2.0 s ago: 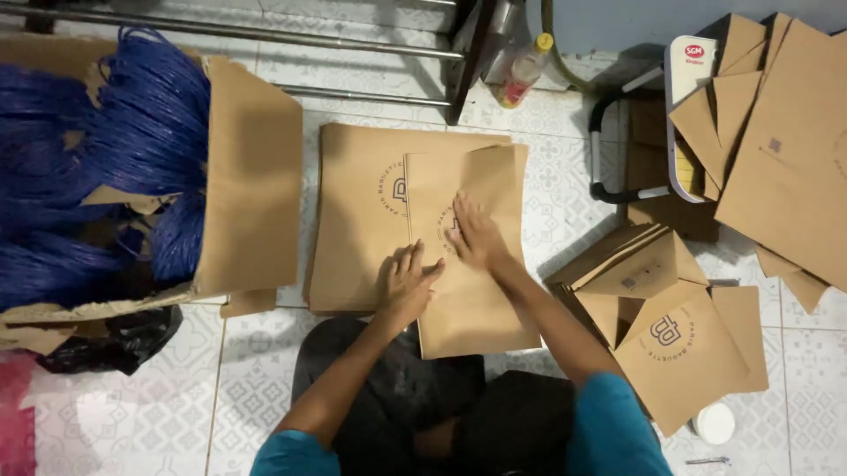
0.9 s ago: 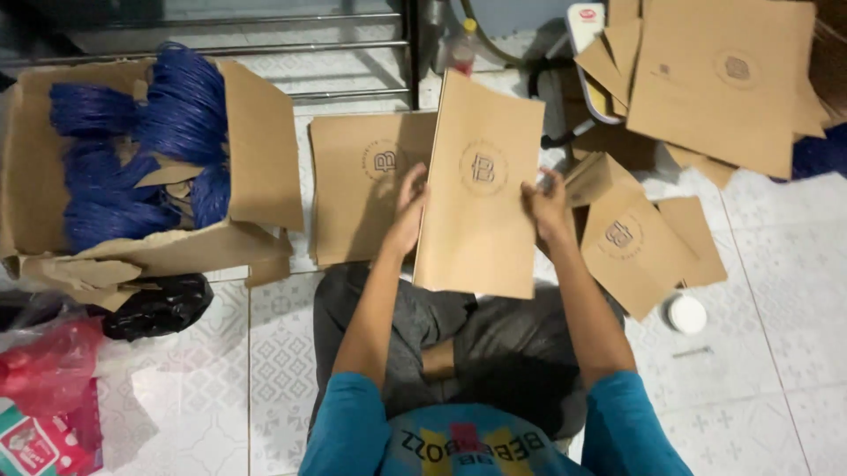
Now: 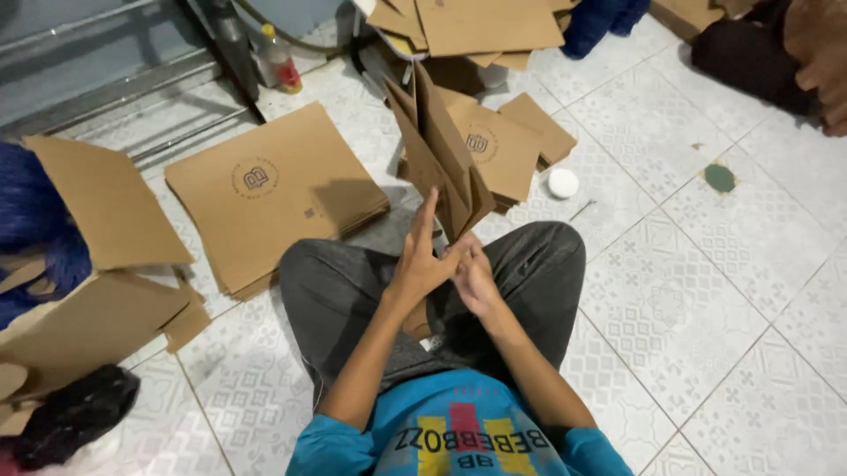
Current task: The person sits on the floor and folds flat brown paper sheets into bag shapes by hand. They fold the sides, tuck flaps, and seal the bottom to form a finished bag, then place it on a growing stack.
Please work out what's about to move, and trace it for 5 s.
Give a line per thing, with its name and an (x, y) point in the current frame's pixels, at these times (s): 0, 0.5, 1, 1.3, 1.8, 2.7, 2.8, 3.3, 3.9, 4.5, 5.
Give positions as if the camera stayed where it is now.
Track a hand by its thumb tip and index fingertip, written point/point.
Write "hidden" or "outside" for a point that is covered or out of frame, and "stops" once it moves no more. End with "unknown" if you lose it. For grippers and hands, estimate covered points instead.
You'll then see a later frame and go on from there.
brown paper bag with logo: (441, 152) (461, 156) (442, 150) (453, 149) (463, 150) (467, 156) (460, 154) (450, 153) (459, 146) (441, 157) (438, 142)
left hand: (467, 239)/(434, 187) (489, 227)/(473, 170) (467, 223)/(466, 174) (457, 199)/(455, 196) (458, 201)/(436, 188) (427, 227)/(426, 196) (423, 212)/(416, 185) (420, 197)/(423, 186) (431, 216)/(424, 213) (428, 233)/(423, 229) (432, 173)/(442, 159)
right hand: (459, 246)/(455, 239) (502, 194)/(520, 156) (469, 212)/(477, 171) (478, 194)/(445, 141) (477, 194)/(497, 193) (485, 235)/(484, 211) (488, 223)/(497, 205) (481, 187)/(489, 182) (462, 217)/(466, 214) (484, 223)/(470, 217) (499, 184)/(489, 175)

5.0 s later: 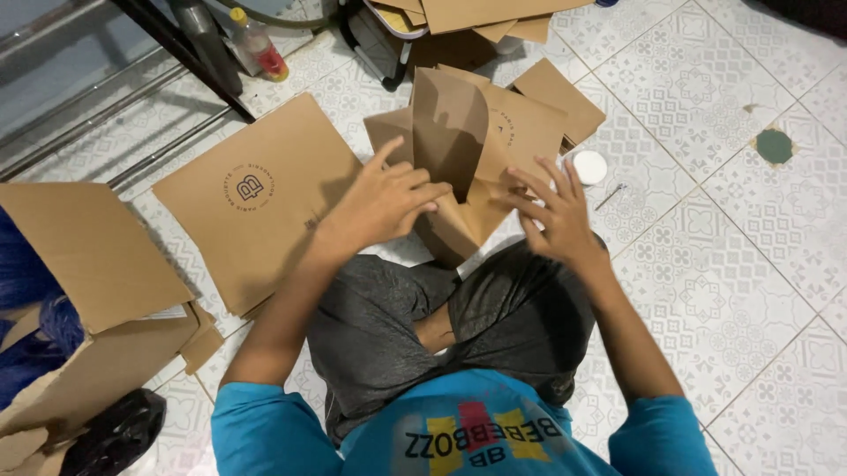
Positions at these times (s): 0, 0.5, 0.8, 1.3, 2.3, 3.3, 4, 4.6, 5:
brown paper bag with logo: (443, 165) (453, 168) (451, 168) (446, 164) (496, 189) (510, 188) (533, 207) (544, 202) (529, 213)
left hand: (437, 207)/(448, 190) (445, 216)/(447, 210) (441, 213)/(440, 207) (434, 202)/(421, 200) (448, 178)/(427, 142) (465, 245)/(465, 243) (478, 230)/(476, 232) (515, 274)/(516, 200) (492, 269)/(470, 257)
right hand: (516, 208)/(504, 198) (447, 220)/(447, 209) (438, 216)/(435, 207) (469, 241)/(464, 230) (513, 244)/(508, 239) (524, 249)/(530, 247) (520, 262)/(580, 262) (541, 264)/(548, 260) (495, 270)/(500, 270)

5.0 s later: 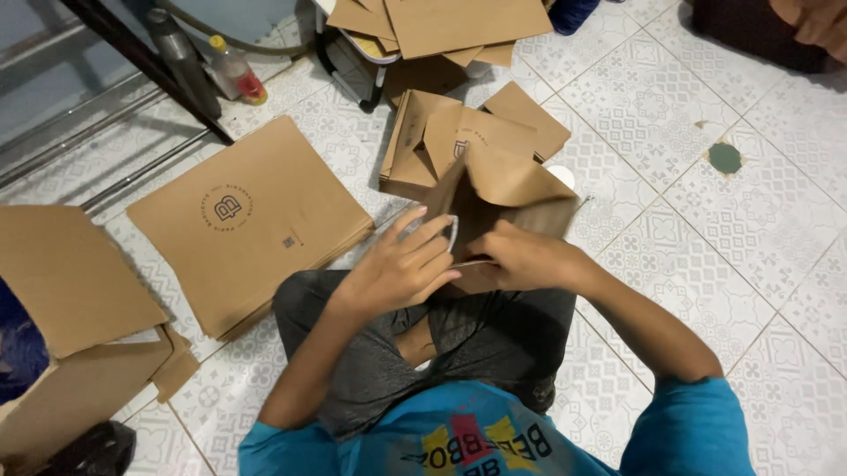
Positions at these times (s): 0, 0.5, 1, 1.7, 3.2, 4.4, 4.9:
brown paper bag with logo: (496, 218) (461, 212) (463, 192) (462, 183) (412, 189) (425, 203) (460, 202)
left hand: (463, 273)/(442, 262) (427, 261)/(424, 247) (442, 248)/(432, 221) (433, 243)/(427, 226) (387, 244)/(395, 234) (376, 246)/(359, 209) (418, 190)/(406, 165)
right hand: (466, 275)/(472, 275) (481, 278)/(515, 274) (489, 221)/(488, 202) (473, 243)/(479, 237) (386, 251)/(386, 238) (430, 258)/(429, 235) (499, 273)/(499, 262)

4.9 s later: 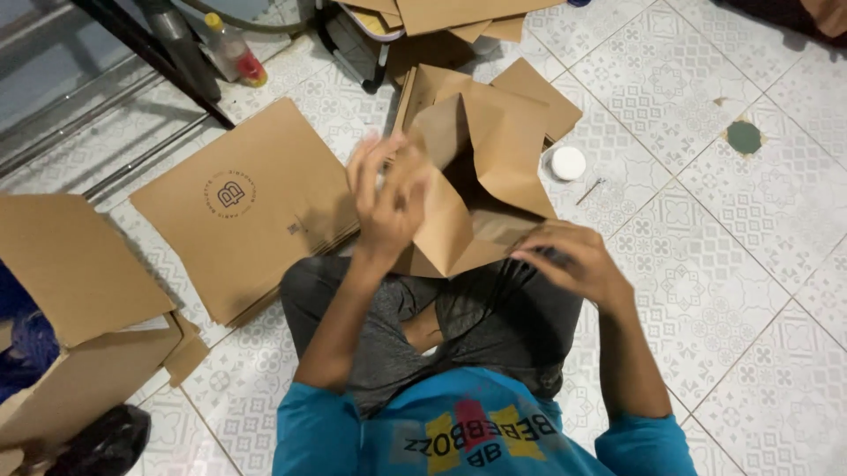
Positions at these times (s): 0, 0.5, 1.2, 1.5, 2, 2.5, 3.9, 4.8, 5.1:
brown paper bag with logo: (470, 188) (483, 180) (481, 183) (465, 177) (499, 194) (506, 248) (498, 197) (481, 198) (490, 231)
left hand: (426, 175)/(414, 148) (472, 236)/(476, 229) (465, 234)/(461, 232) (456, 248)/(449, 241) (473, 277)/(434, 183) (494, 234)/(490, 214) (480, 229)/(478, 235) (463, 222)/(463, 211) (518, 280)/(499, 215)
right hand: (510, 260)/(510, 250) (496, 247)/(491, 237) (510, 237)/(521, 239) (496, 238)/(520, 240) (547, 227)/(535, 237) (537, 241)/(537, 238) (536, 251)/(533, 239) (540, 205)/(540, 201) (533, 222)/(531, 218)

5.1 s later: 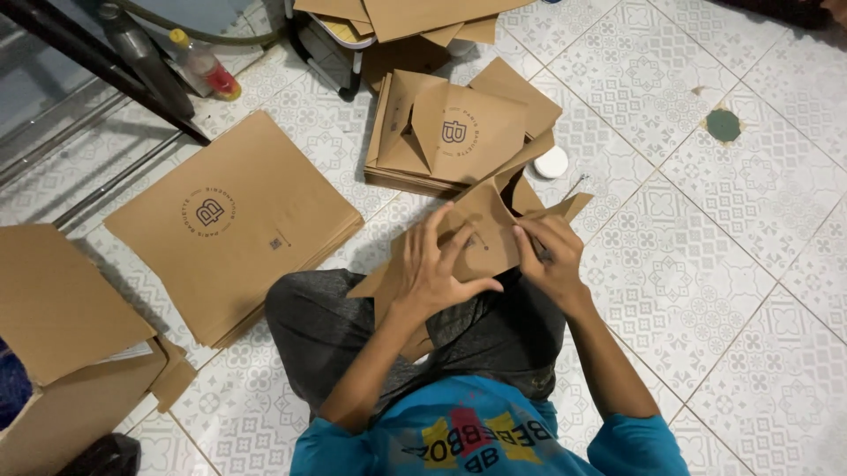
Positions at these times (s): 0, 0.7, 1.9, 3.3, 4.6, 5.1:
brown paper bag with logo: (470, 238) (454, 244) (455, 256) (441, 155) (320, 131) (309, 245)
left hand: (501, 286)/(477, 221) (504, 284)/(488, 218) (487, 264)/(493, 235) (458, 243)/(449, 262) (242, 258)/(165, 258) (330, 342)/(321, 273)
right hand: (513, 226)/(510, 223) (518, 245)/(514, 237) (498, 262)/(498, 242) (496, 266)/(494, 270) (460, 152)/(471, 136) (384, 196)/(379, 186)

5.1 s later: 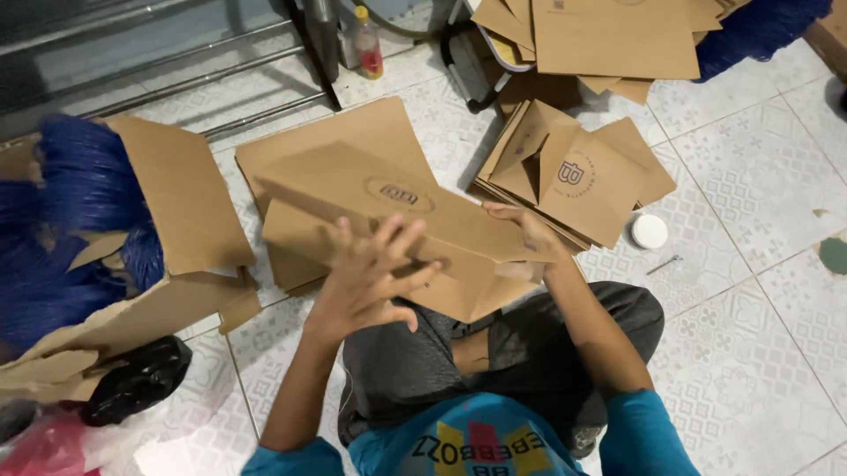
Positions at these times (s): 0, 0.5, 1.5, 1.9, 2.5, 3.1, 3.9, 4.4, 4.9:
brown paper bag with logo: (404, 231) (416, 247) (442, 266) (447, 267) (441, 253) (374, 110) (358, 164) (356, 161) (364, 172)
left hand: (425, 328)/(443, 263) (450, 262)/(464, 223) (500, 282)/(498, 243) (519, 305)/(508, 249) (489, 262)/(517, 242) (356, 216)/(322, 197) (344, 246)/(352, 212) (349, 239)/(357, 209) (341, 200)/(330, 203)
right hand: (490, 210)/(485, 199) (545, 224)/(540, 207) (524, 273)/(517, 266) (522, 287)/(516, 277) (524, 276)/(522, 273) (484, 166)/(494, 155) (415, 226)/(387, 196) (399, 193)/(383, 188) (397, 167)/(398, 151)

